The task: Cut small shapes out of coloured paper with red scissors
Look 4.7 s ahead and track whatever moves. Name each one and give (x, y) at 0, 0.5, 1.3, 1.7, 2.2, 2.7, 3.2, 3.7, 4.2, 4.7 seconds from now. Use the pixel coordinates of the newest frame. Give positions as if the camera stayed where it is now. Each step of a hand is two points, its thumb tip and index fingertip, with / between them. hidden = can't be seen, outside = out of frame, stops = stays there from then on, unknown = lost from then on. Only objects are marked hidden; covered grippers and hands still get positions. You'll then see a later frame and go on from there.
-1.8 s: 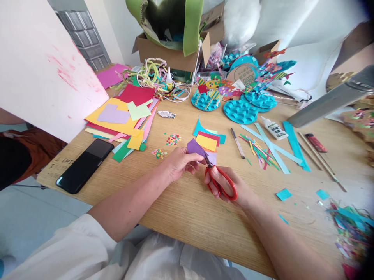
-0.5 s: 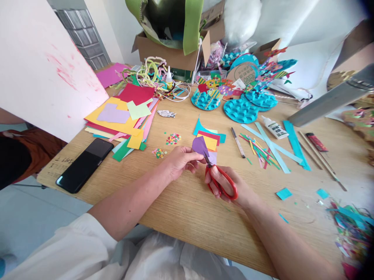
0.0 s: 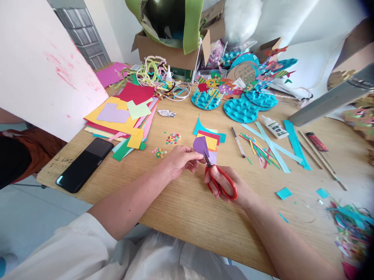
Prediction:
right hand: (209, 166)/(207, 184) (209, 167)/(206, 184) (206, 168)/(206, 184) (207, 167)/(206, 184) (206, 167)/(206, 184) (206, 167)/(205, 183) (206, 168)/(207, 184) (206, 168)/(207, 185) (204, 169)/(207, 184) (203, 171)/(208, 184)

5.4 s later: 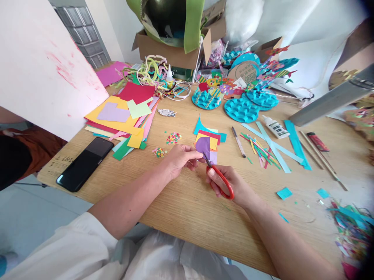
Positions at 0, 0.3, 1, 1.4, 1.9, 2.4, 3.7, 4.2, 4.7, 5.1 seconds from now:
purple paper piece: (203, 147) (203, 147) (199, 149) (200, 152) (200, 154) (200, 156) stops
left hand: (204, 155)/(202, 158) (203, 155)/(203, 159) (201, 147)/(196, 151) (204, 154)/(201, 152) (206, 155)/(205, 156) stops
right hand: (204, 171)/(209, 184) (204, 171)/(208, 184) (203, 174)/(210, 186) (210, 166)/(208, 183) stops

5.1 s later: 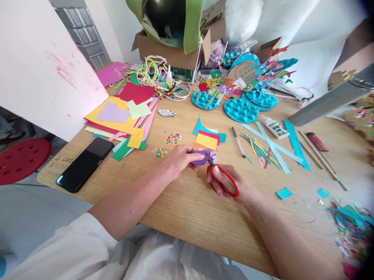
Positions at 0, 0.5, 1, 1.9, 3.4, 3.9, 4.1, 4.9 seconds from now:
right hand: (211, 166)/(209, 184) (211, 167)/(209, 184) (211, 168)/(210, 185) (210, 169)/(209, 184) (209, 170)/(210, 184) (209, 170)/(209, 184) (209, 171)/(210, 185) (206, 175)/(216, 186)

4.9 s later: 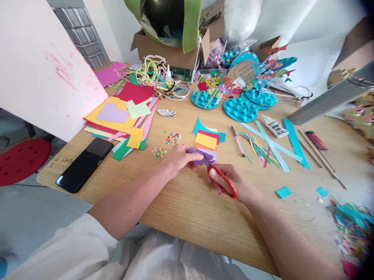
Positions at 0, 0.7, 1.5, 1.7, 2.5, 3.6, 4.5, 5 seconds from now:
right hand: (206, 174)/(215, 185) (209, 169)/(210, 184) (208, 169)/(208, 184) (209, 170)/(209, 184) (210, 167)/(208, 182) stops

